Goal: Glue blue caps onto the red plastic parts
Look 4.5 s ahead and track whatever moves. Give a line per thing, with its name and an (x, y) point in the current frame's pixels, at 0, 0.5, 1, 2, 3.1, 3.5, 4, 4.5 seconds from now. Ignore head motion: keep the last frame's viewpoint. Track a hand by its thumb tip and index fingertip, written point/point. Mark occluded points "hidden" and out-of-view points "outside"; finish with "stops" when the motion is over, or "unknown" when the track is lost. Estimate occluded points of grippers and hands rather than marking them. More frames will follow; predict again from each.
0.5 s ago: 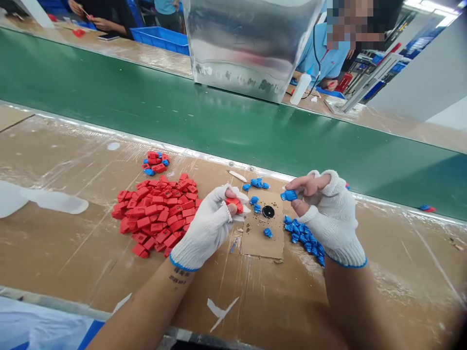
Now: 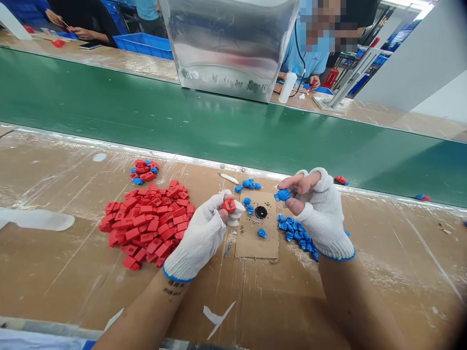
red plastic part: (228, 206) (242, 222) (237, 227) (239, 230) (235, 230) (240, 230) (301, 165) (316, 187)
blue cap: (282, 195) (254, 217) (249, 222) (251, 230) (242, 225) (246, 223) (282, 206) (315, 190)
left hand: (232, 209)/(232, 202) (238, 219)/(244, 223) (233, 211)/(239, 238) (249, 228)/(244, 244) (229, 215)/(239, 247) (239, 218)/(237, 250) (192, 219)/(199, 207) (200, 220)/(207, 222)
right hand: (285, 202)/(303, 197) (256, 222)/(275, 222) (253, 224)/(271, 230) (260, 233)/(256, 234) (259, 236)/(245, 228) (245, 223)/(237, 228) (298, 165)/(301, 166) (326, 190)/(323, 196)

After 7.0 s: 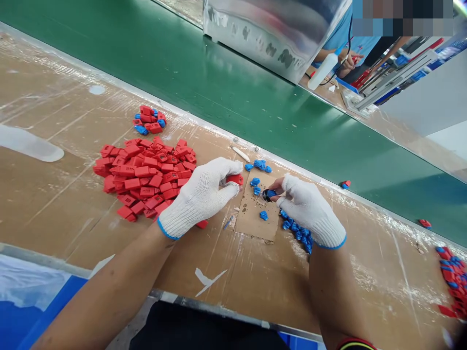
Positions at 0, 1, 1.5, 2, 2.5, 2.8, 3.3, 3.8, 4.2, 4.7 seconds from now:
red plastic part: (234, 180) (253, 191) (269, 205) (272, 204) (270, 205) (287, 225) (305, 254) (282, 218) (300, 227) (338, 162)
blue cap: (271, 193) (316, 189) (299, 203) (295, 205) (290, 207) (317, 230) (342, 265) (311, 218) (336, 179) (346, 163)
left hand: (231, 184)/(240, 176) (248, 197)/(248, 197) (271, 217)/(254, 214) (275, 208)/(261, 212) (265, 207)/(256, 219) (269, 228)/(262, 232) (269, 252)/(267, 253) (263, 195)/(257, 229) (264, 205)/(256, 229) (214, 197)/(221, 192)
right hand: (279, 199)/(272, 193) (294, 198)/(308, 200) (274, 208)/(291, 217) (273, 211)/(279, 225) (270, 214)/(274, 229) (372, 229)/(310, 189) (361, 219)/(275, 201) (282, 216)/(271, 210) (264, 210)/(272, 219) (317, 164)/(322, 166)

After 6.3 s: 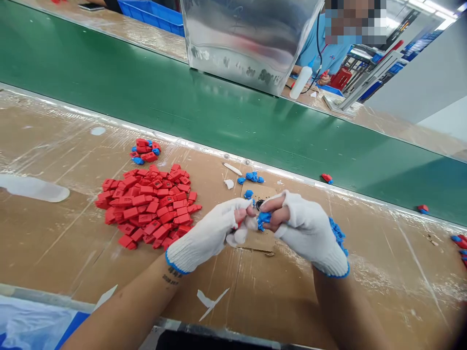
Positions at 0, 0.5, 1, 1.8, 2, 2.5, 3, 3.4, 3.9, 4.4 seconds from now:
red plastic part: (239, 218) (231, 217) (218, 187) (224, 188) (239, 206) (244, 214) (243, 216) (249, 222) (273, 262) (272, 266)
blue cap: (264, 219) (255, 218) (255, 206) (262, 203) (274, 201) (265, 213) (257, 216) (264, 223) (293, 266) (289, 270)
left hand: (253, 209)/(249, 218) (253, 219)/(242, 220) (228, 190)/(221, 173) (232, 190)/(228, 190) (247, 210)/(236, 202) (256, 225)/(241, 213) (248, 222)/(244, 221) (246, 222)/(246, 227) (265, 261)/(261, 263) (261, 263)/(260, 262)
right hand: (265, 220)/(269, 232) (263, 219)/(265, 227) (267, 208)/(266, 206) (277, 206)/(276, 199) (280, 206)/(299, 202) (262, 220)/(277, 220) (256, 221)/(261, 229) (260, 223)/(267, 236) (336, 216)/(268, 212) (310, 212)/(260, 220)

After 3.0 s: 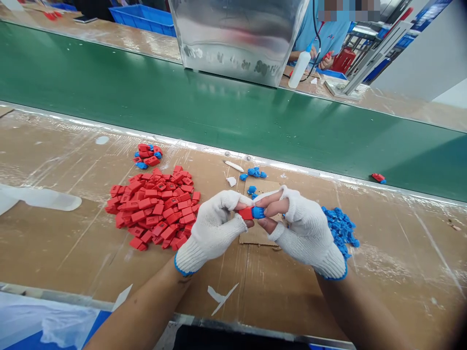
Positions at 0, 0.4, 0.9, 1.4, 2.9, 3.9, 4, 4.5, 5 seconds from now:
red plastic part: (245, 213) (251, 218) (279, 256) (278, 260) (253, 225) (312, 158) (326, 162) stops
blue cap: (258, 212) (264, 218) (294, 258) (292, 263) (256, 216) (323, 161) (338, 169) stops
left hand: (251, 218)/(247, 218) (250, 218)/(250, 223) (272, 256)/(268, 258) (268, 258)/(267, 257) (248, 212)/(249, 245) (188, 201)/(196, 198) (189, 204)/(197, 199) (179, 212)/(191, 203) (197, 210)/(201, 209)
right hand: (258, 217)/(264, 224) (263, 219)/(271, 231) (339, 207)/(269, 207) (311, 205)/(262, 215) (268, 226)/(255, 227) (312, 154)/(317, 160) (331, 153)/(331, 159) (327, 212)/(325, 210) (329, 202)/(320, 200)

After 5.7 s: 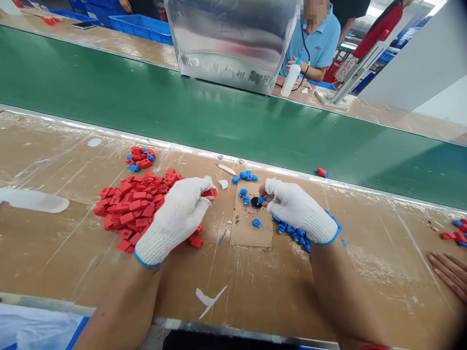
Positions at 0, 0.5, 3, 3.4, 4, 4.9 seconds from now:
red plastic part: (209, 193) (225, 195) hidden (233, 177) (233, 195) (239, 202)
left hand: (209, 197)/(213, 198) (224, 200)/(227, 190) unknown

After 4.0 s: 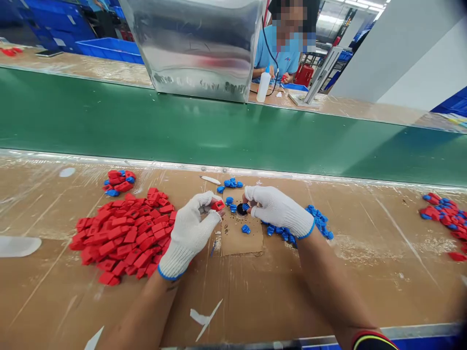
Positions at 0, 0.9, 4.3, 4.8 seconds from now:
left hand: (221, 210)/(218, 205) (224, 215)/(225, 212) unknown
right hand: (256, 209)/(251, 207) (241, 208)/(249, 203) (314, 236)/(309, 226) (319, 236)/(317, 237)

